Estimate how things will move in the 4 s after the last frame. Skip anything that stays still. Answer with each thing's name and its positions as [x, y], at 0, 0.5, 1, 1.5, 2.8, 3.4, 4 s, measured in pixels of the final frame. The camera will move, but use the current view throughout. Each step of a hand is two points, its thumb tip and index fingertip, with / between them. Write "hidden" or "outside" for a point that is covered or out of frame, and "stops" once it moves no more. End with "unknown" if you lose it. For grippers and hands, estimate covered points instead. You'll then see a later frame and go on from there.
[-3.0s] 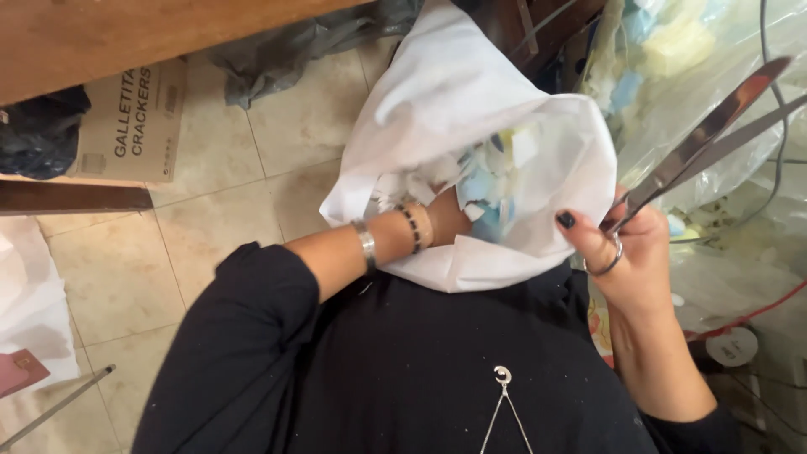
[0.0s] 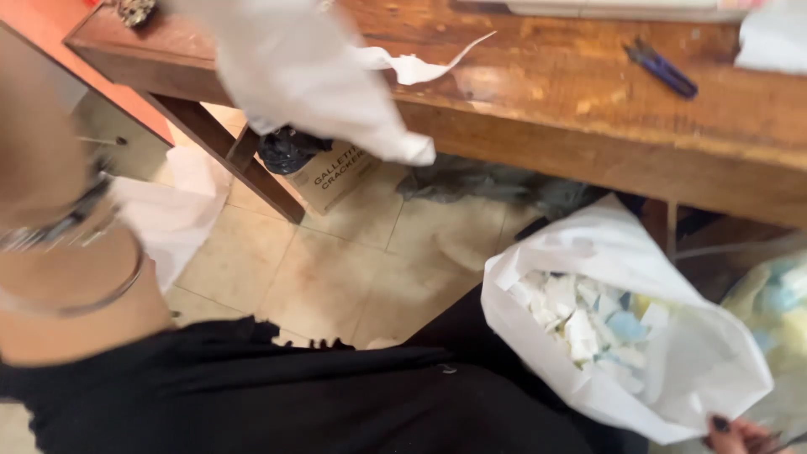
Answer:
large metal scissors: hidden outside [785, 352] [661, 435] [632, 412] [629, 428] [652, 413]
long white fabric offcut: [309, 76] [489, 304] [615, 341] [589, 301] [537, 330] [532, 335] [528, 353]
white fabric sack of scraps: [618, 322] [619, 286] stops
left hand: [154, 105]/[69, 13] [605, 271]/[627, 204] [631, 305]/[645, 312] [616, 271]/[614, 279] [585, 322]/[624, 308] [570, 331]/[630, 314] [554, 356]/[618, 341]
right hand: [736, 406]/[745, 411] [760, 422]/[768, 423] [706, 341]/[717, 339] outside [615, 450]/outside outside outside

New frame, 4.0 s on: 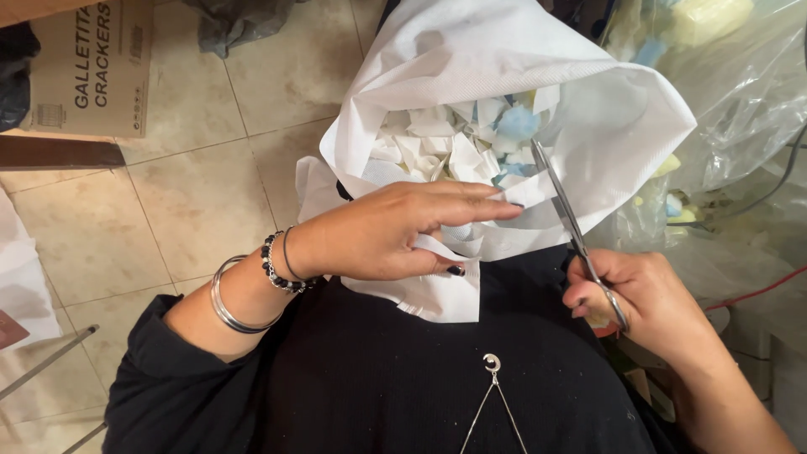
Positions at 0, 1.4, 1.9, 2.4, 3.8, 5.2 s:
large metal scissors: [575, 232] [561, 238] [678, 192] [592, 280] [562, 249] [585, 242]
long white fabric offcut: [422, 288] [434, 287] [491, 223] [469, 216] [434, 271] [460, 272]
left hand: [453, 266]/[519, 217] [481, 265]/[523, 216] [524, 201]/[531, 156] [476, 176]/[481, 161] [481, 224]/[546, 192] [485, 254]/[531, 185]
right hand: [567, 291]/[583, 304] [549, 292]/[569, 301] [573, 231]/[579, 225] [578, 338]/[580, 302] [556, 301]/[599, 300] [584, 297]/[584, 306]

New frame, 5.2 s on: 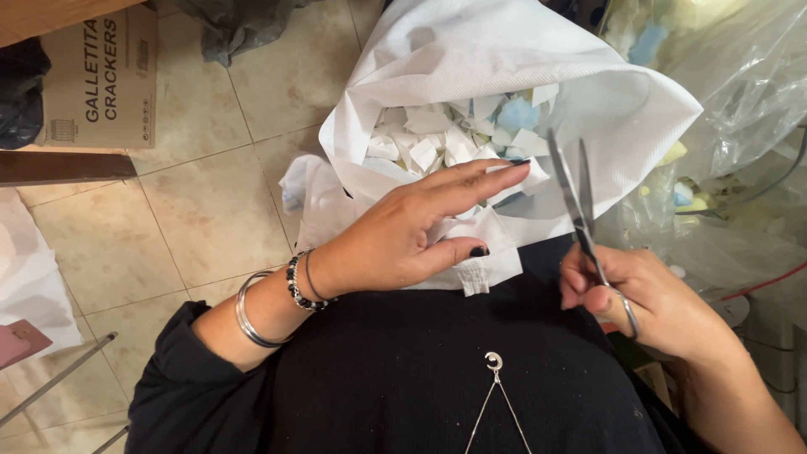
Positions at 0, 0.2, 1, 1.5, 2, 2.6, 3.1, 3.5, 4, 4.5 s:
large metal scissors: [584, 232] [568, 232] [553, 235] [565, 250] [561, 248] [557, 245] [554, 243] [556, 239] [549, 253] [592, 232]
long white fabric offcut: [454, 267] [461, 267] [459, 272] [447, 246] [445, 229] [445, 244] [450, 256] [459, 249] [433, 268] [436, 277]
left hand: [480, 248]/[521, 175] [488, 250]/[533, 171] [490, 253]/[521, 211] [493, 208]/[467, 141] [501, 172]/[459, 113] [487, 198]/[493, 206] [491, 212]/[473, 165] [497, 209]/[465, 174] [486, 233]/[535, 206] [488, 249]/[538, 162]
right hand: [584, 288]/[587, 297] [572, 286]/[577, 300] [549, 299]/[582, 304] [569, 323]/[585, 292] [553, 315]/[575, 294] [540, 301]/[582, 296] [541, 300]/[586, 296] [542, 296]/[583, 286] [545, 303]/[592, 289] [607, 296]/[585, 300]

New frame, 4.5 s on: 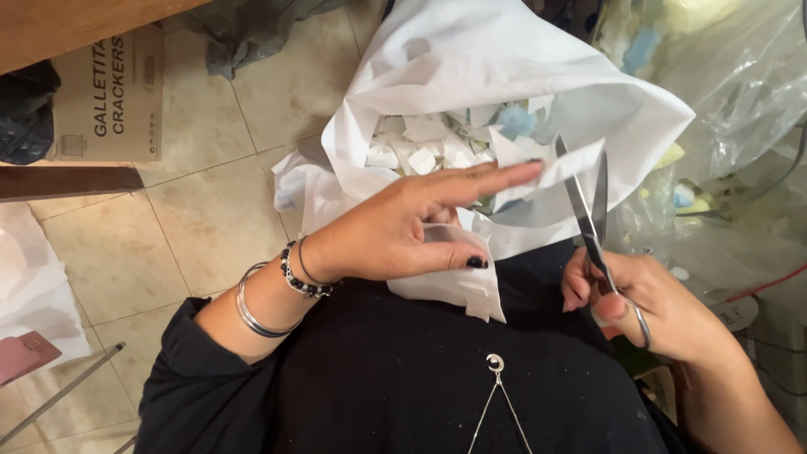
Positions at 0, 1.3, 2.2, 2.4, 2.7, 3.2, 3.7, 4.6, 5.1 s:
large metal scissors: [590, 237] [567, 234] [579, 232] [579, 241] [580, 234] [594, 193] [650, 189] [556, 239] [553, 251]
long white fabric offcut: [435, 284] [437, 269] [436, 280] [422, 283] [422, 284] [471, 239] [457, 234] [435, 227] [459, 261]
left hand: [485, 256]/[532, 171] [473, 284]/[510, 200] [487, 266]/[515, 196] [481, 248]/[510, 199] [487, 245]/[514, 216] [526, 170]/[531, 129] [461, 172]/[417, 203] [464, 146]/[461, 130] [490, 190]/[492, 176]
right hand: [605, 300]/[586, 305] [553, 283]/[572, 300] [570, 289]/[601, 304] [584, 302]/[603, 305] [569, 293]/[601, 302] [545, 272]/[531, 224] [576, 262]/[587, 243] [537, 301]/[560, 302] [548, 318]/[540, 289]

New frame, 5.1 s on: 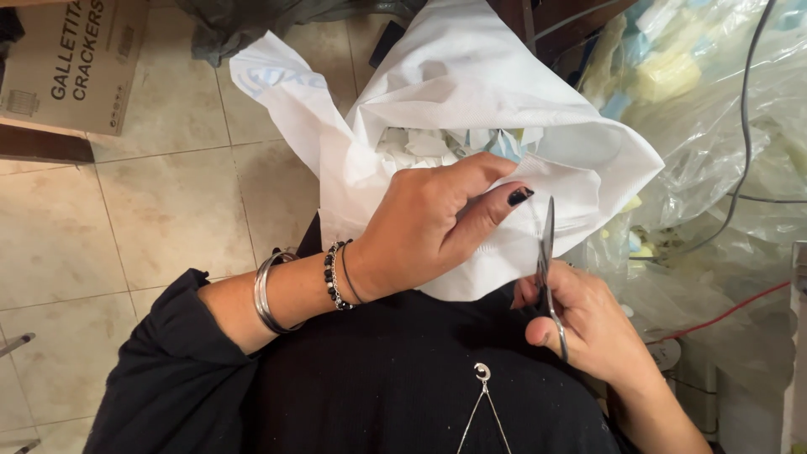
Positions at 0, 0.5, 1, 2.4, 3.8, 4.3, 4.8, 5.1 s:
large metal scissors: [543, 270] [548, 256] [548, 255] [612, 216] [538, 241] [523, 245] [534, 249] [541, 258]
long white fabric offcut: [473, 265] [467, 289] [464, 285] [416, 279] [411, 275] [424, 274] [411, 271] [414, 265]
left hand: [514, 201]/[512, 190] [523, 215]/[486, 228] [516, 263]/[479, 238] [496, 230]/[512, 217] [485, 213]/[456, 233] [501, 213]/[485, 224] [470, 207]/[432, 223] [478, 197]/[479, 197]
right hand: [539, 330]/[524, 306] [537, 322]/[531, 312] [536, 321]/[552, 318] [548, 258]/[562, 261] [522, 290]/[535, 302] [509, 304]/[530, 297] [517, 293]/[523, 306] [538, 307]/[535, 302]

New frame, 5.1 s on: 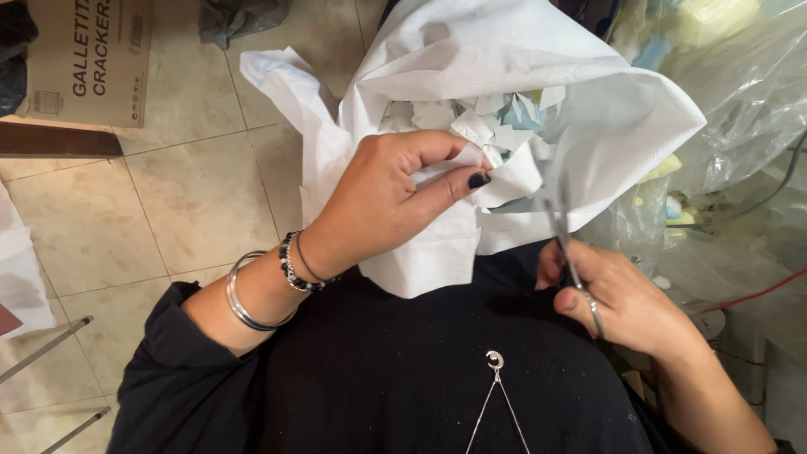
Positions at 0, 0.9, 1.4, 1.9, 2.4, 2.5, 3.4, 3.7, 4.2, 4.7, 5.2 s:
large metal scissors: [561, 237] [544, 231] [599, 221] [683, 188] [564, 246] [564, 242] [558, 237] [562, 243] [562, 239] [590, 245] [593, 263]
long white fabric offcut: [416, 255] [444, 260] [468, 255] [458, 231] [460, 220] [457, 221] [447, 261] [447, 260] [435, 259] [401, 203] [420, 212]
left hand: [482, 179]/[485, 178] [520, 187]/[491, 172] [532, 177]/[509, 178] [482, 188]/[485, 182] [488, 155]/[503, 145] [482, 159]/[492, 160] [519, 204]/[463, 224] [523, 204]/[541, 110] [512, 233]/[557, 185] [518, 285]/[552, 109] [494, 297]/[515, 128]
right hand: [556, 291]/[556, 284] [549, 291]/[547, 288] [599, 299]/[528, 249] [613, 265]/[598, 231] [574, 332]/[548, 296] [562, 316]/[553, 296] [538, 289]/[547, 297] [544, 294]/[557, 304] [544, 307]/[566, 305] [637, 311]/[578, 311] [645, 321]/[598, 324]

